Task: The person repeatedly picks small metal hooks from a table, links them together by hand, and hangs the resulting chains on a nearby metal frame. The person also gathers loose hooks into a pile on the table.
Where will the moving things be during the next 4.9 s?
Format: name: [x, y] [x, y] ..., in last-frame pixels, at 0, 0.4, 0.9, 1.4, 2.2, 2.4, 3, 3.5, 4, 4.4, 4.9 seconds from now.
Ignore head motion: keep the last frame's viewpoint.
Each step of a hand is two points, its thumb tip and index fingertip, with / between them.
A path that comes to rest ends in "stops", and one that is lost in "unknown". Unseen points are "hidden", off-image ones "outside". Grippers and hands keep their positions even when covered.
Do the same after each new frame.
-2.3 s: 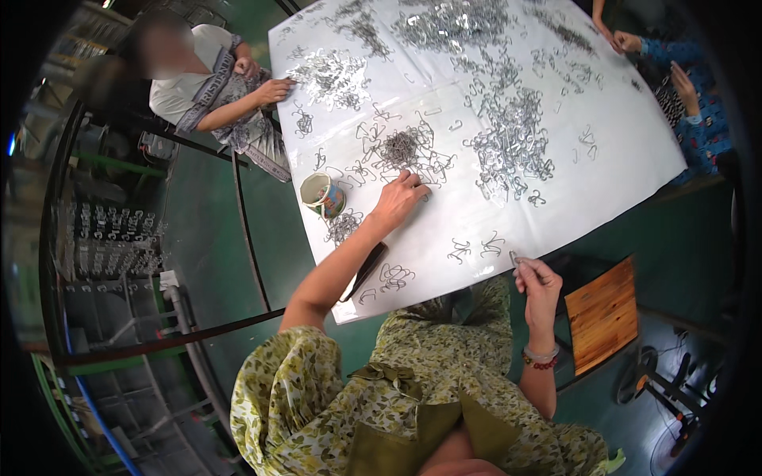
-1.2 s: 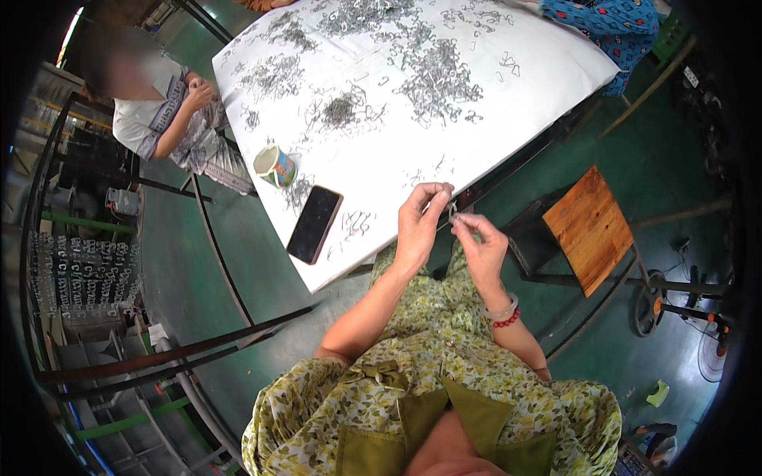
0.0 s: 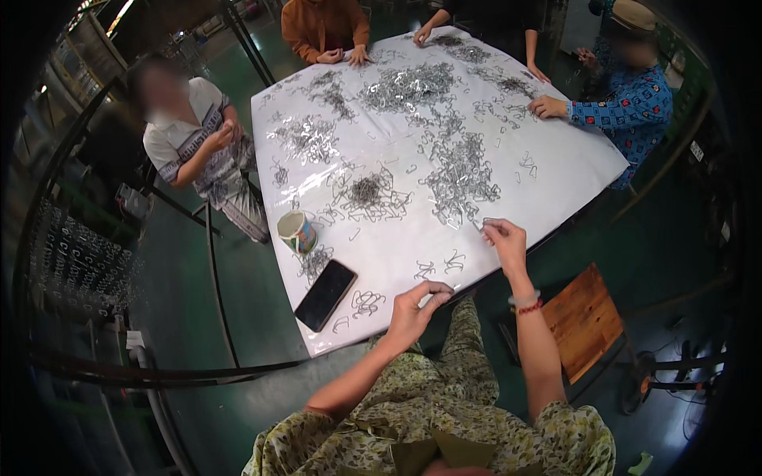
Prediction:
chain of linked metal hooks: [456, 288] [468, 285] [478, 294] [482, 301] [470, 300] [468, 297] [460, 287] [473, 288] [481, 296] [483, 297] [476, 292]
small metal hook: hidden [488, 217] [488, 217] [488, 217] [488, 217] [488, 217] [479, 240] hidden hidden hidden hidden
left hand: [446, 296]/[446, 291] [460, 295]/[457, 286] [386, 216]/[385, 213] [375, 217]/[373, 216] [465, 295]/[464, 292] [461, 299]/[458, 295] [458, 299]/[456, 292] [463, 299]/[459, 287] [352, 232]/[352, 232] [473, 302]/[473, 295] [469, 298]/[465, 292]
right hand: [485, 228]/[484, 225] [475, 286]/[476, 285] [481, 294]/[481, 294] [486, 301]/[485, 301] [474, 303]/[474, 300] [502, 263]/[500, 254] [487, 241]/[485, 238] [485, 284]/[486, 272] [492, 290]/[491, 282] [486, 300]/[487, 293] [492, 287]/[492, 276]

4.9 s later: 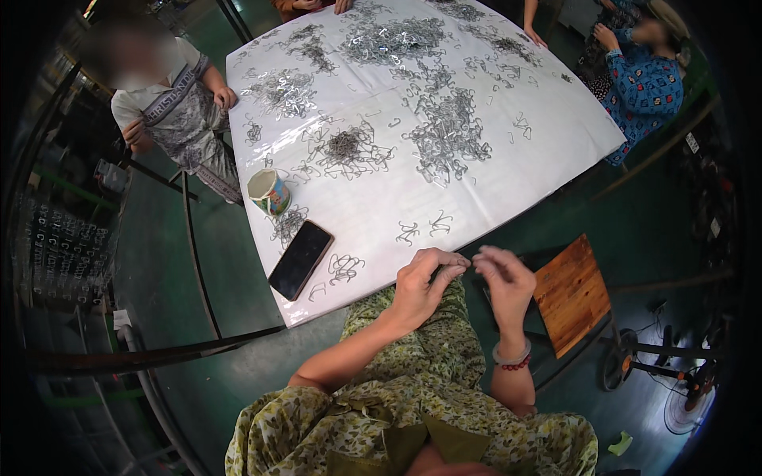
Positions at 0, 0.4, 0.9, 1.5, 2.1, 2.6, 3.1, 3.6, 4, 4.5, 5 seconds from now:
small metal hook: hidden [459, 174] [465, 240] hidden hidden hidden hidden hidden hidden hidden hidden
small metal hook: hidden hidden hidden hidden hidden hidden hidden [461, 168] [461, 186] [465, 226] hidden
left hand: [458, 269]/[454, 262] [452, 277]/[449, 271] [456, 271]/[455, 263] [378, 183]/[378, 177] [392, 193]/[391, 189] [463, 266]/[462, 259] [462, 260]/[463, 253] [450, 259]/[450, 254] [457, 264]/[458, 259] [459, 257]/[459, 253] [412, 221]/[410, 203]
right hand: [483, 258]/[484, 245] [465, 172]/[463, 168] [477, 236]/[470, 223] [480, 260]/[483, 253] [481, 267]/[482, 260] [473, 265]/[475, 257] [476, 263]/[478, 255] [466, 170]/[464, 166] [470, 183]/[469, 178] [473, 223]/[466, 196] [477, 247]/[482, 231]

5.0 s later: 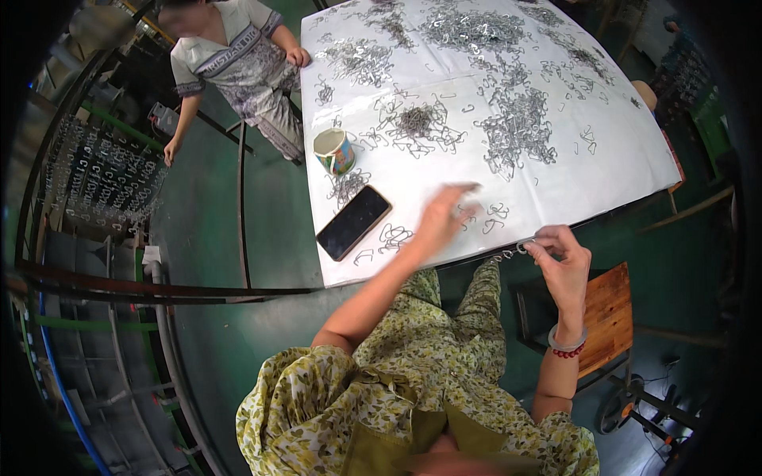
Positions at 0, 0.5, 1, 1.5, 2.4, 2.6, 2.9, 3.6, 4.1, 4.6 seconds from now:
chain of linked metal hooks: [512, 251] [526, 261] [518, 267] [508, 263] [495, 285] [496, 278] [507, 255] [504, 262] [512, 256] [508, 258]
small metal hook: hidden hidden hidden hidden [501, 207] [508, 207] [509, 237] hidden hidden hidden
left hand: [471, 207]/[472, 189] [403, 153]/[400, 151] [410, 159]/[411, 159] [504, 260]/[504, 255] [490, 288]/[492, 281] [491, 280]/[493, 273] [499, 266]/[498, 260] [413, 156]/[409, 158] [467, 208]/[467, 203] [505, 251]/[504, 245]
right hand: [529, 244]/[537, 229] [538, 257]/[538, 247] [534, 260]/[533, 253] [511, 267]/[512, 260] [505, 211]/[509, 210] [513, 211]/[516, 208] [517, 243]/[518, 237] [509, 265]/[511, 265] [521, 257]/[520, 256] [505, 264]/[507, 261]

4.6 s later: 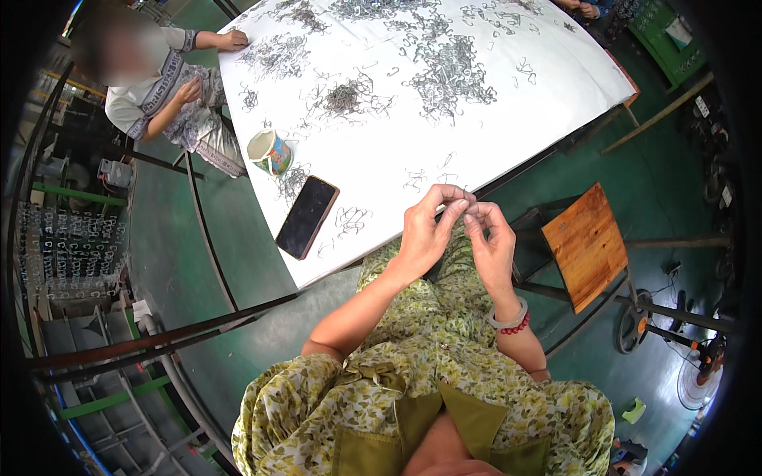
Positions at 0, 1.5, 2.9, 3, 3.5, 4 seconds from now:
small metal hook: hidden hidden hidden hidden [447, 122] [464, 173]
left hand: [463, 202]/[460, 196] [451, 204]/[445, 179] [465, 193]/[462, 186] [460, 194]/[458, 187] [449, 210]/[447, 204] [459, 208]/[456, 201]
right hand: [468, 215]/[469, 212] [483, 196]/[486, 171] [479, 197]/[479, 179] [482, 192]/[485, 170] [452, 122]/[452, 123] [470, 161]/[459, 144]

